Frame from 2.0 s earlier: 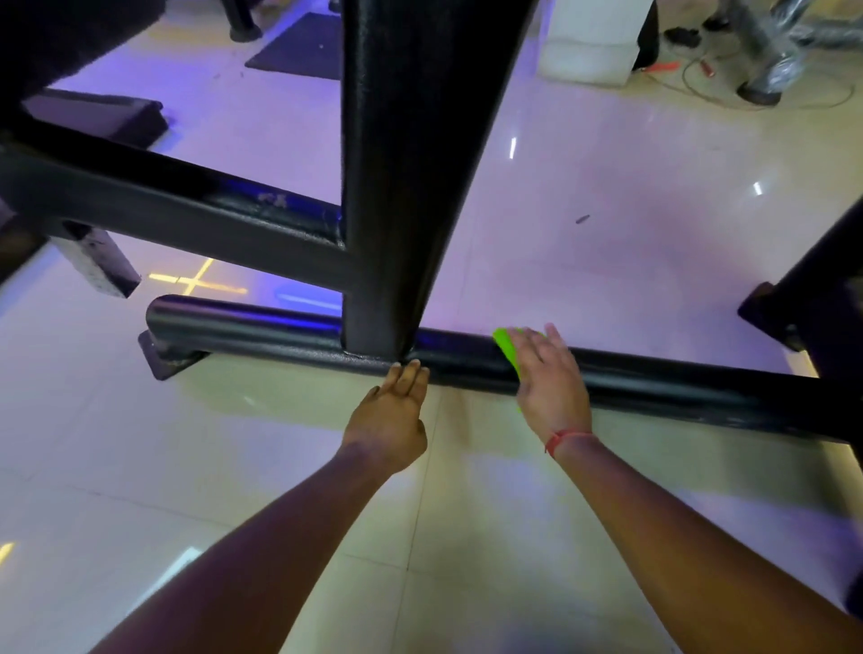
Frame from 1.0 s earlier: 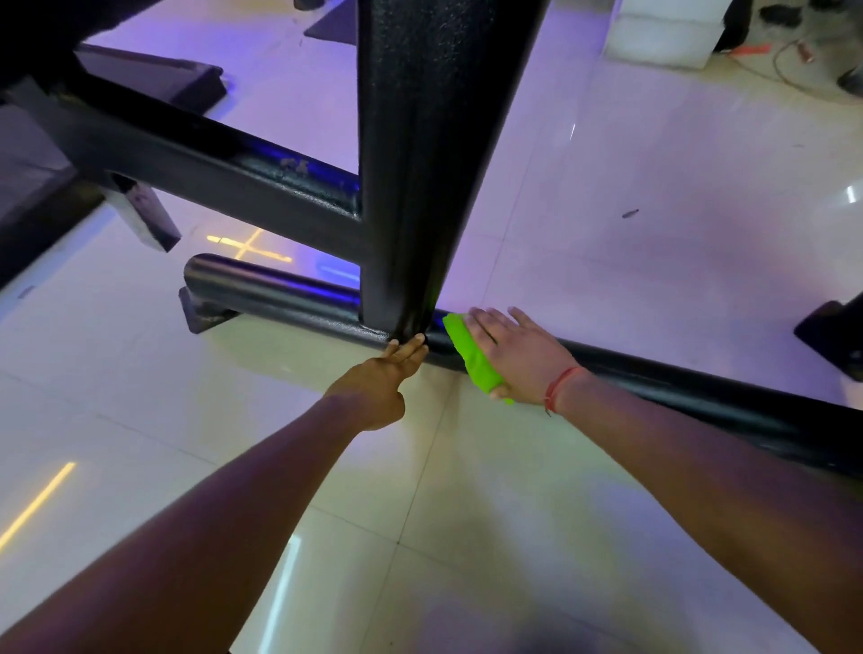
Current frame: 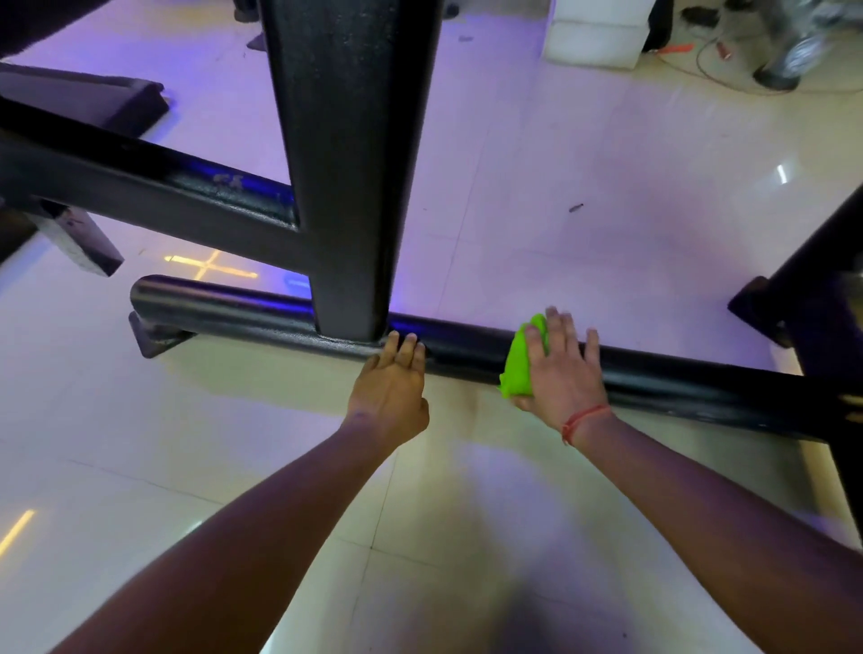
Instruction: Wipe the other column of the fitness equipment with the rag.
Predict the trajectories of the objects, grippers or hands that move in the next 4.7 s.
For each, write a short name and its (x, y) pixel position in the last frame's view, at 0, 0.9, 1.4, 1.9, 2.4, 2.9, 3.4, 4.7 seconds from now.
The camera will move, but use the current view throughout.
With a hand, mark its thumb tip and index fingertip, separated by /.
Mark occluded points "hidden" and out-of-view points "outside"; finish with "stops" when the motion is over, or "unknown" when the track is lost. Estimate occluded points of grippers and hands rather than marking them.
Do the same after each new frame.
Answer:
green rag: (522, 359) (655, 389) (754, 407) (785, 412) (819, 420) (793, 427) (754, 433) outside
left hand: (419, 393)/(418, 337) (541, 409)/(541, 347) (608, 420)/(612, 360) (641, 421)/(646, 364) (686, 429)/(689, 369) (702, 436)/(705, 378) (691, 437)/(704, 384) (835, 567)/outside
right hand: (510, 403)/(534, 327) (636, 432)/(653, 335) (729, 441)/(780, 357) (758, 446)/(809, 364) (782, 422)/(834, 369) (798, 418)/(846, 420) (777, 444)/(788, 436) outside

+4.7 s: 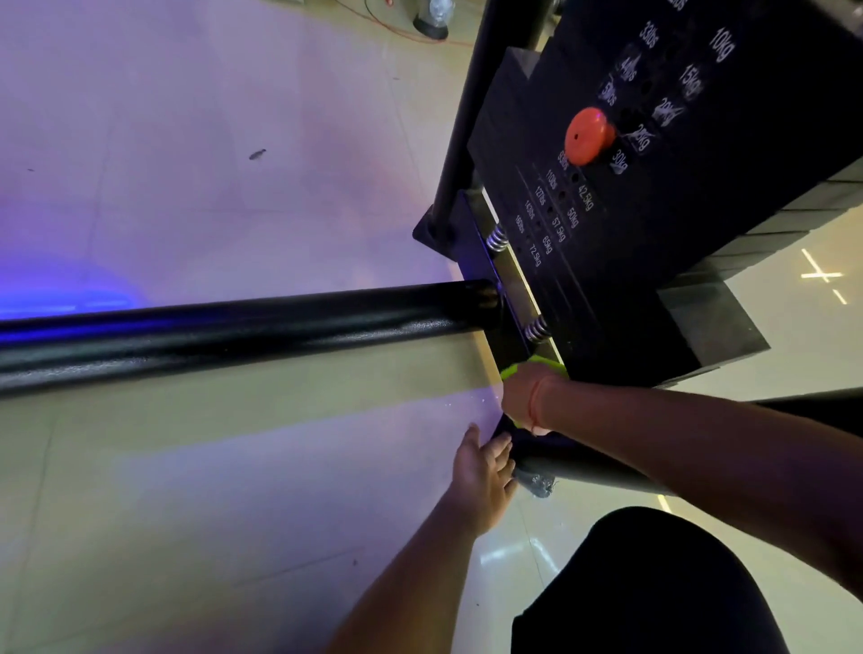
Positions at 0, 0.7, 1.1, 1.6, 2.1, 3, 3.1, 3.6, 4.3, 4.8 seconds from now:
green rag: (534, 365) (504, 405) (400, 361) hidden hidden hidden hidden hidden hidden hidden
left hand: (481, 424)/(509, 440) (446, 414)/(456, 430) (224, 341)/(258, 359) unknown
right hand: (532, 416)/(527, 405) (497, 393)/(490, 374) (365, 368)/(370, 307) unknown

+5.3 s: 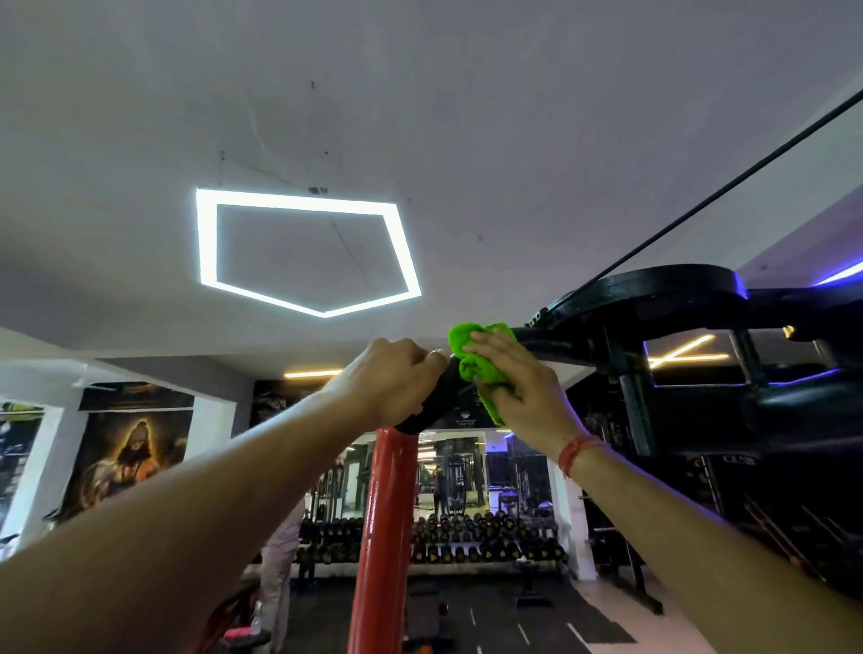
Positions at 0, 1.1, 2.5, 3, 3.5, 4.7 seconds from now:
green rag: (480, 361) (403, 412) outside outside outside outside
left hand: (442, 346)/(430, 390) (344, 457)/(388, 479) outside outside outside outside
right hand: (488, 389)/(465, 350) (439, 463)/(399, 406) outside outside outside outside

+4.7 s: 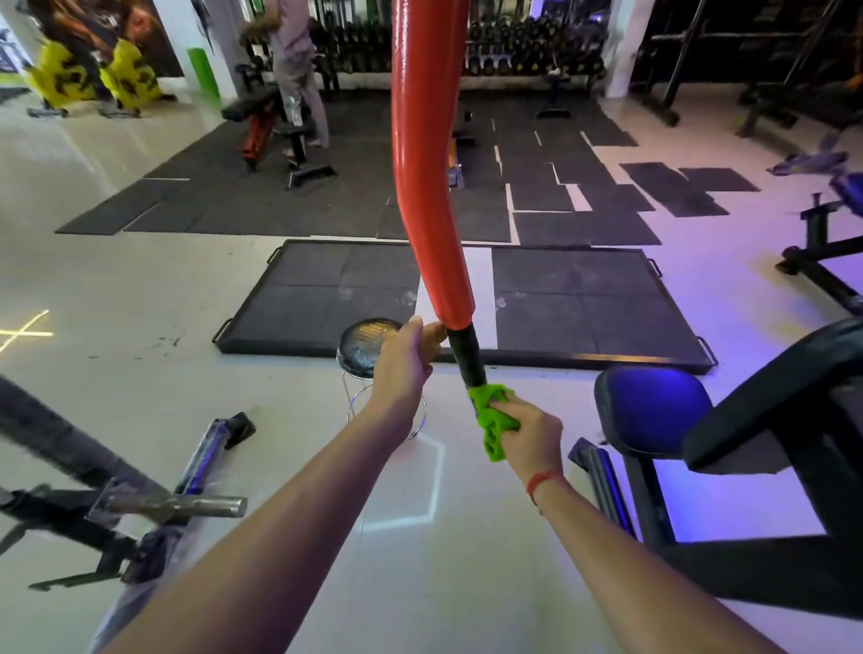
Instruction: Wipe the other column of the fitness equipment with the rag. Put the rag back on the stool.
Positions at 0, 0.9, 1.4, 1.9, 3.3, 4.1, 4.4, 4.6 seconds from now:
green rag: (492, 418) (494, 391) (491, 400) (490, 403) (497, 446) (348, 407) (318, 371) (315, 342)
left hand: (419, 323)/(451, 334) (431, 330)/(466, 333) (437, 352)/(466, 353) (447, 345)/(472, 350) (460, 409)/(466, 412) (346, 424)/(343, 422) (314, 344)/(318, 346) (325, 308)/(328, 308)
right hand: (506, 414)/(488, 407) (505, 416)/(491, 380) (496, 428)/(480, 397) (486, 414)/(478, 387) (500, 453)/(499, 427) (357, 403)/(361, 398) (349, 355)/(356, 355) (341, 349)/(347, 317)

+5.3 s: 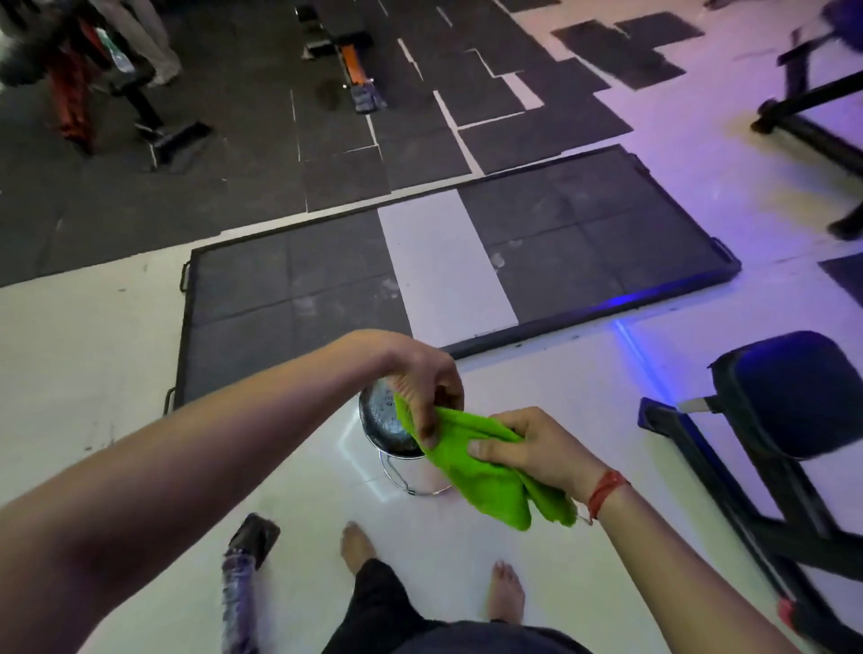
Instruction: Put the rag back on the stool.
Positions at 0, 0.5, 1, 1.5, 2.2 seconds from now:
green rag: (479, 458) (397, 301) (411, 306) (410, 285) (337, 291)
left hand: (425, 445)/(448, 425) (406, 229)/(428, 266) (418, 266)/(427, 278) (408, 267)/(428, 266) (370, 271)/(352, 296)
right hand: (468, 448)/(474, 453) (390, 321)/(392, 324) (442, 298)/(445, 302) (398, 306)/(428, 306) (327, 305)/(353, 326)

